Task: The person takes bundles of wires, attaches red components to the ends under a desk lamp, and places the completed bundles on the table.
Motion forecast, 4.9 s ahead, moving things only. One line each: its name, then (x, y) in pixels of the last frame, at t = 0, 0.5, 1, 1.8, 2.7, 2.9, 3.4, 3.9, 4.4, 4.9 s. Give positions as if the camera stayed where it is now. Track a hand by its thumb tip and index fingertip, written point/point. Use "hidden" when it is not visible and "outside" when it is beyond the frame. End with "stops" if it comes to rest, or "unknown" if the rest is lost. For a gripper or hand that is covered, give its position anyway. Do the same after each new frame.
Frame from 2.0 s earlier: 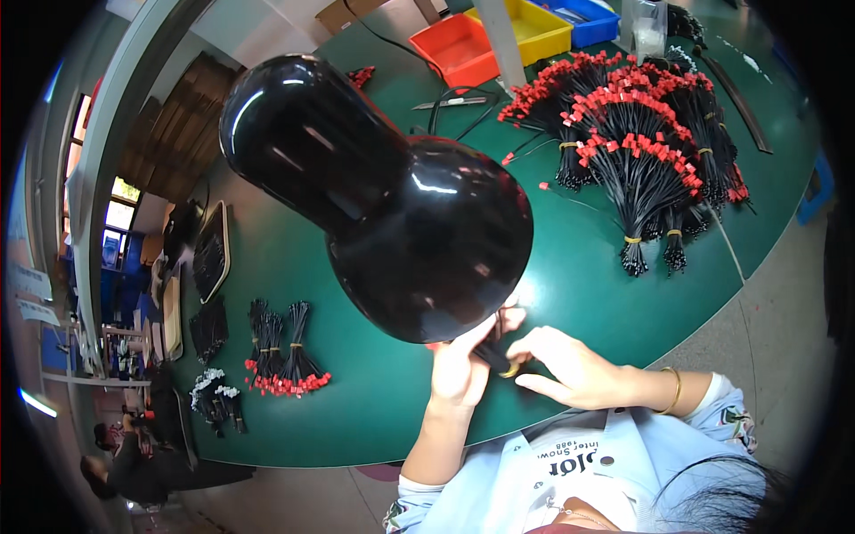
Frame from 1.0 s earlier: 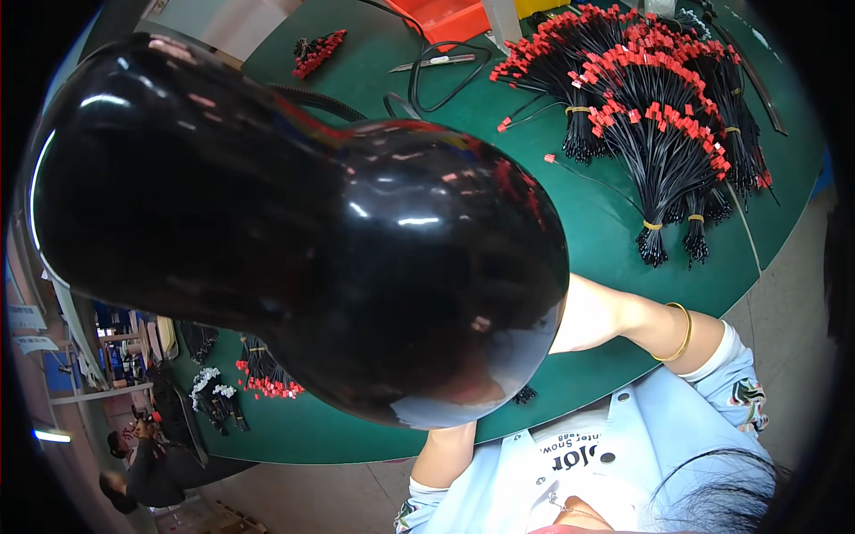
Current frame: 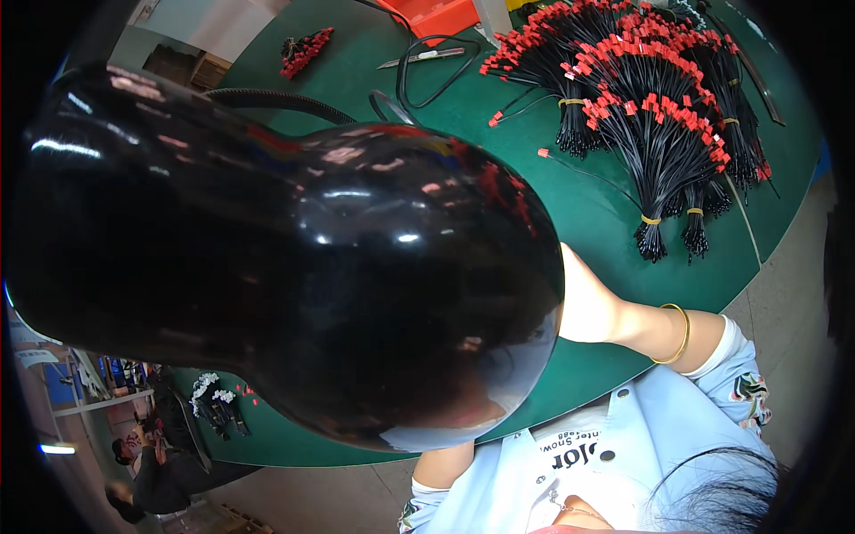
left hand: (495, 340)/(476, 313) (471, 346)/(478, 338) (474, 348)/(480, 345) (481, 343)/(480, 315) (477, 348)/(460, 310) (487, 339)/(472, 298) (477, 341)/(470, 319) (473, 337)/(473, 317) (488, 336)/(477, 308) (463, 349)/(464, 313)
right hand: (501, 314)/(483, 274) (509, 311)/(484, 277) (503, 318)/(507, 292) (499, 328)/(495, 283) (497, 328)/(491, 285) (501, 322)/(498, 285) (495, 323)/(497, 291) (508, 318)/(510, 291) (498, 331)/(505, 304) (502, 331)/(481, 295)

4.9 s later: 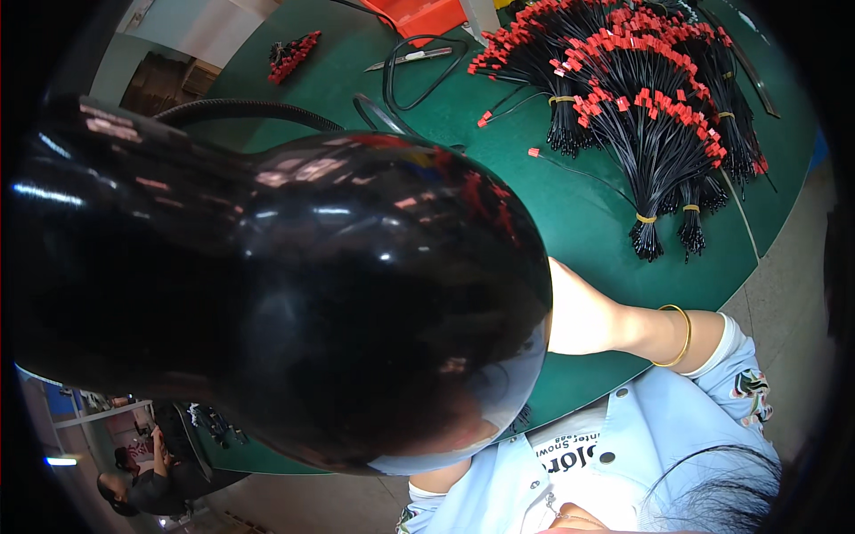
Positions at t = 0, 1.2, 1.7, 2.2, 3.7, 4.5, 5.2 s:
left hand: (457, 354)/(457, 318) (460, 344)/(444, 310) (464, 350)/(439, 317) (469, 339)/(443, 311) (457, 345)/(442, 319) (460, 354)/(440, 323) (462, 345)/(443, 334)
right hand: (494, 338)/(472, 301) (493, 339)/(473, 293) (488, 330)/(469, 298) (492, 333)/(484, 302) (496, 326)/(481, 297) (496, 328)/(489, 297) (503, 336)/(501, 313)

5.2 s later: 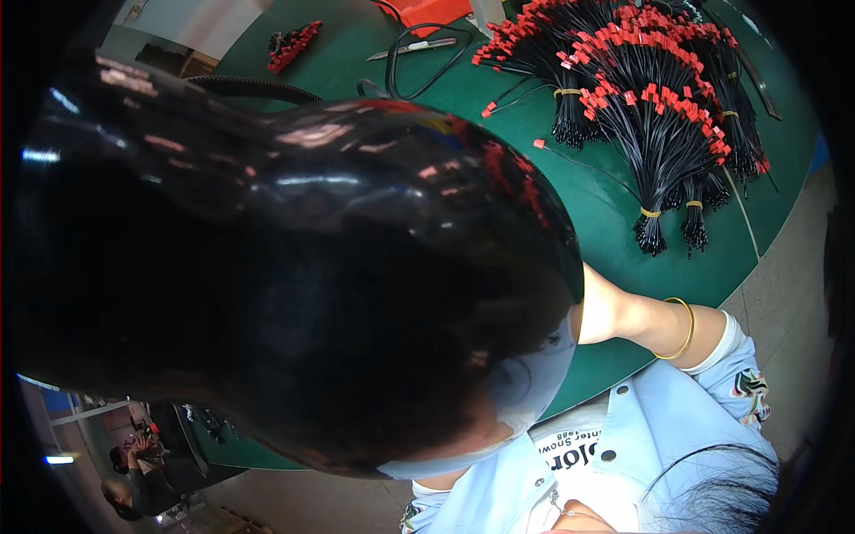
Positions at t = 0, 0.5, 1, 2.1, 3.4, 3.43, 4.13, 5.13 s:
left hand: (465, 338)/(445, 327) (472, 348)/(454, 332) (471, 352)/(456, 323) (482, 343)/(456, 315) (477, 333)/(455, 302) (481, 335)/(457, 304) (473, 340)/(461, 312) (468, 339)/(459, 307)
right hand: (511, 328)/(508, 305) (514, 332)/(497, 304) (510, 314)/(484, 294) (511, 332)/(496, 291) (492, 331)/(479, 291) (492, 332)/(480, 293) (498, 325)/(479, 297) (504, 321)/(471, 296)

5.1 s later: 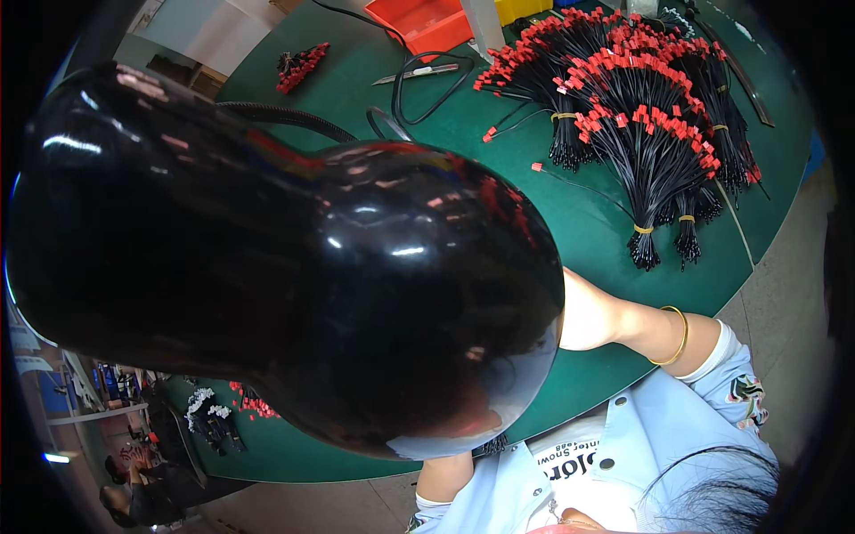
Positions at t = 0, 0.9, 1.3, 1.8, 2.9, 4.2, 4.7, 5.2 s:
right hand: (502, 334)/(472, 311) (503, 332)/(485, 315) (499, 351)/(493, 317) (506, 337)/(488, 308) (499, 331)/(487, 310) (503, 337)/(490, 306) (502, 343)/(490, 311) (502, 349)/(485, 319)

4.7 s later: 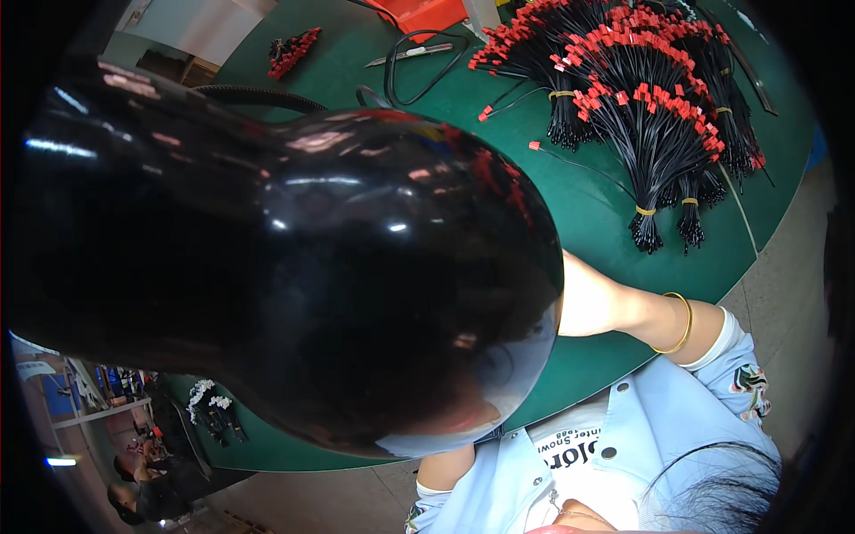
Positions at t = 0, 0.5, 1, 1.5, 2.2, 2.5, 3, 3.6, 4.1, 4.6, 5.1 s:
black wire bundle with red connectors: hidden hidden (495, 432) (483, 439) (493, 409) (504, 380) (496, 389) (462, 421) (514, 406) (540, 360) (530, 361)
left hand: (468, 335)/(462, 318) (469, 336)/(462, 318) (461, 333)/(463, 329) (443, 340)/(440, 330) (475, 338)/(467, 332) (471, 339)/(462, 318) (466, 334)/(465, 331) (447, 346)/(441, 312) (470, 346)/(499, 331) (522, 334)/(544, 324) (517, 328)/(530, 309)
right hand: (499, 328)/(486, 294) (499, 334)/(481, 302) (499, 315)/(459, 296) (494, 317)/(473, 295) (489, 343)/(465, 298) (485, 323)/(466, 301) (485, 332)/(472, 300) (500, 234)/(481, 236) (480, 345)/(461, 349) (482, 305)/(481, 326) (486, 269)/(485, 309)

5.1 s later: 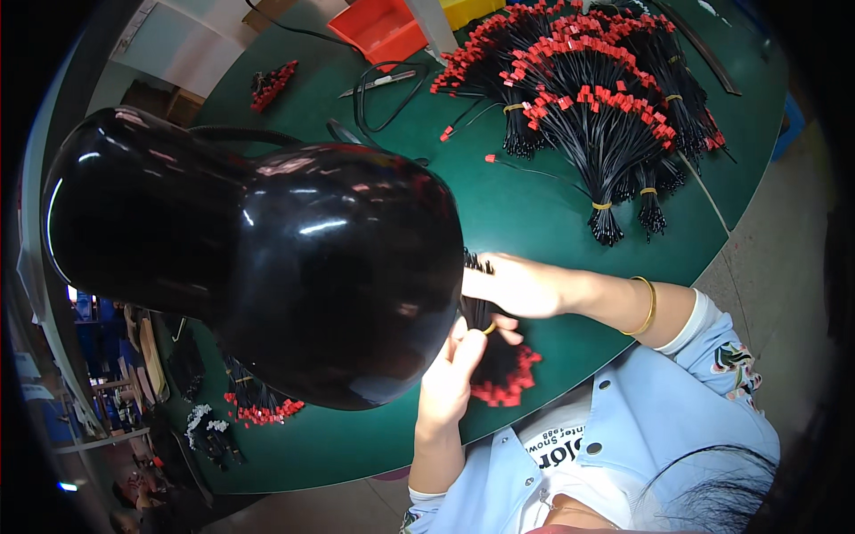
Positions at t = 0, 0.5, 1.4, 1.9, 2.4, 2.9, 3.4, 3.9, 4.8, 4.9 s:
black wire bundle with red connectors: (497, 355) (478, 379) (471, 410) (467, 427) (348, 376) (286, 415) stops
black wire bundle with red connectors: (600, 152) (600, 152) (600, 152) (600, 152) (600, 152) (600, 152) (578, 170) (449, 345) (462, 390) (475, 382)
left hand: (484, 327)/(498, 310) (432, 329)/(438, 305) (450, 344)/(439, 329) (436, 356)/(464, 330) (383, 378)/(375, 361) (454, 351)/(437, 308) (506, 346)/(516, 317) (432, 329)/(443, 307) (442, 341)/(440, 315) (446, 336)/(444, 310)
right hand: (445, 272)/(453, 311) (450, 307)/(432, 300) (465, 334)/(434, 272) (457, 326)/(425, 301) (455, 285)/(433, 262) (521, 329)/(505, 309) (601, 263)/(590, 257) (518, 366)/(511, 348) (445, 327)/(423, 290) (446, 312)/(431, 275)

